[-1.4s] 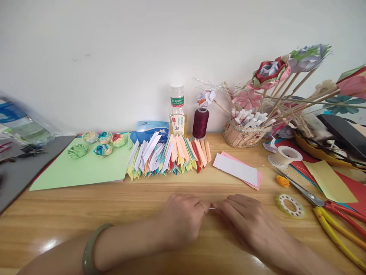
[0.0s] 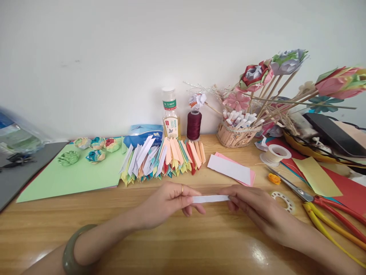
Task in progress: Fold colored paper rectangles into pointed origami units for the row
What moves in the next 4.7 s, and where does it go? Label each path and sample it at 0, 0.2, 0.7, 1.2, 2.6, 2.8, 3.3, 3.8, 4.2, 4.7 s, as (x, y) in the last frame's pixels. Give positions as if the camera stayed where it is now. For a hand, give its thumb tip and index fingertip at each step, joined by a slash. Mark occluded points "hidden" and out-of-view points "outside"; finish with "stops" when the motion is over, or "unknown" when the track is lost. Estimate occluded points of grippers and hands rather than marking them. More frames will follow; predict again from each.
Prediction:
folded white paper unit: (210, 199) (208, 197) (149, 143) (151, 149) hidden hidden hidden hidden hidden hidden
white paper rectangle: (229, 169) (229, 169) (229, 169) (229, 169) (214, 193) (205, 205) (206, 201) stops
left hand: (195, 199)/(205, 205) (193, 194)/(192, 200) (153, 150)/(152, 150) (146, 159)/(154, 159) (198, 207)/(200, 193) (201, 219)/(194, 220) (194, 207)/(198, 215) (191, 207)/(192, 213) (188, 207)/(193, 207) (186, 206)/(192, 209)
right hand: (233, 199)/(219, 200) (231, 195)/(220, 199) (231, 184)/(223, 185) (236, 177)/(230, 174) (232, 200)/(221, 197) (222, 215)/(213, 215) (221, 200)/(222, 207) (220, 196)/(222, 195) (220, 194)/(222, 192) (220, 194)/(218, 188)

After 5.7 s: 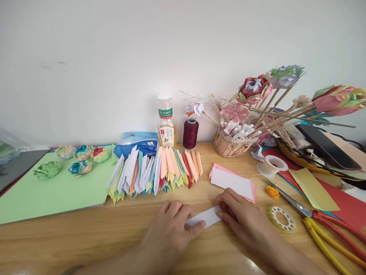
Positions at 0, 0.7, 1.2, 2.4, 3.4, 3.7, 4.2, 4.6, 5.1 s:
white paper rectangle: (206, 218) (200, 220) (205, 216) (209, 247) (208, 253) (206, 251) (190, 204) (196, 194) (201, 229)
left hand: (196, 224)/(208, 221) (196, 225)/(196, 224) (200, 214)/(194, 207) (210, 221)/(207, 250) (213, 231)/(222, 220) (208, 221)/(219, 222) (181, 184)/(189, 178) (183, 188)/(184, 188) (210, 241)/(204, 220)
right hand: (222, 208)/(217, 210) (208, 228)/(206, 228) (203, 221)/(205, 233) (198, 228)/(187, 251) (193, 235)/(189, 259) (190, 239)/(187, 260) (201, 216)/(200, 230) (211, 199)/(211, 211) (215, 220)/(217, 236)

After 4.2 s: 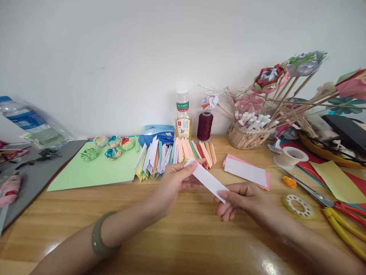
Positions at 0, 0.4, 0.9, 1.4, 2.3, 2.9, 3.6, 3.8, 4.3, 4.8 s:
white paper rectangle: (207, 180) (212, 174) (217, 200) (211, 212) (218, 198) (215, 204) (214, 201) (215, 202) stops
left hand: (200, 161)/(206, 161) (201, 167)/(202, 168) (225, 208)/(219, 195) (230, 205)/(218, 205) (212, 211)/(219, 208) (205, 237)/(212, 219) (209, 242)/(212, 223) stops
right hand: (217, 189)/(215, 204) (227, 177)/(226, 190) (230, 193)/(231, 207) (225, 204)/(228, 219) (224, 182)/(222, 189) (221, 183)/(219, 182) (224, 201)/(213, 205) (233, 187)/(219, 188) (235, 183)/(221, 182) (236, 181)/(221, 178)

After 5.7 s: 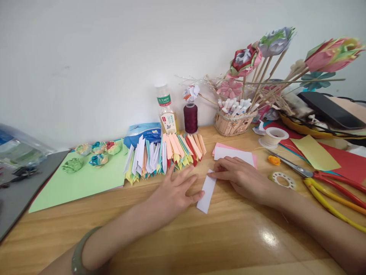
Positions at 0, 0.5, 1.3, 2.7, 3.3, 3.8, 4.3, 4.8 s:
white paper rectangle: (207, 191) (208, 192) (206, 179) (202, 193) (206, 187) stops
left hand: (191, 199)/(203, 194) (186, 207)/(191, 219) (197, 192)/(195, 164) (201, 199)/(200, 164) (195, 194)/(202, 192) (193, 195)/(198, 196) (192, 197)/(197, 197) (194, 209)/(197, 207)
right hand: (224, 173)/(207, 177) (221, 174)/(207, 176) (216, 185)/(209, 178) (217, 200)/(207, 201) (210, 196)/(209, 198) (206, 201)/(206, 206) (207, 194)/(208, 201) (209, 194)/(209, 200)

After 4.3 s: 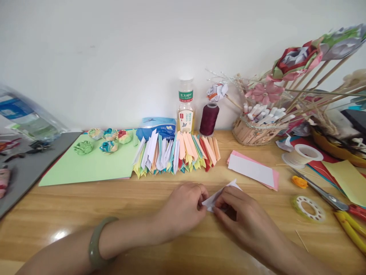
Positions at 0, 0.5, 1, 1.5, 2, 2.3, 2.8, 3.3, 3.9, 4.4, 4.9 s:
white paper rectangle: (218, 195) (218, 195) (220, 197) (216, 212) (225, 240) (228, 235) (229, 235) (231, 232) (230, 234) (231, 233) (222, 216)
left hand: (201, 205)/(206, 206) (202, 218)/(206, 217) (198, 227)/(207, 211) (208, 211)/(204, 208) (212, 212)/(211, 209) (211, 215)/(208, 214) (210, 215)/(211, 210) (210, 208)/(208, 206) (210, 206)/(214, 203) stops
right hand: (218, 205)/(218, 213) (220, 205)/(219, 211) (228, 216)/(214, 220) (222, 236)/(215, 238) (223, 200)/(225, 206) (223, 200)/(223, 199) (221, 200)/(221, 201) (224, 206)/(215, 205) (227, 211)/(215, 206) (231, 210)/(222, 214) (236, 221)/(233, 233)

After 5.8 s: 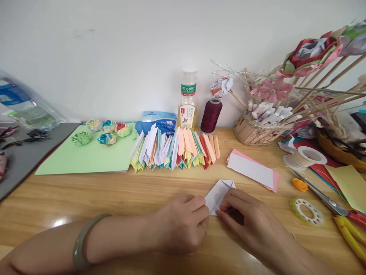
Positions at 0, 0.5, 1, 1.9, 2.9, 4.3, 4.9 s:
white paper rectangle: (218, 196) (217, 197) (224, 230) (231, 226) (229, 226) (215, 197) (214, 193)
left hand: (204, 222)/(199, 225) (209, 220)/(205, 220) (206, 211)/(209, 207) (207, 210)/(215, 202) (207, 210)/(215, 204) (208, 202)/(199, 202) (203, 200)/(202, 203)
right hand: (222, 207)/(225, 217) (227, 206)/(223, 214) (225, 214)/(220, 218) (231, 209)/(220, 207) (231, 205)/(219, 202) (237, 204)/(232, 208) (231, 199)/(232, 207)

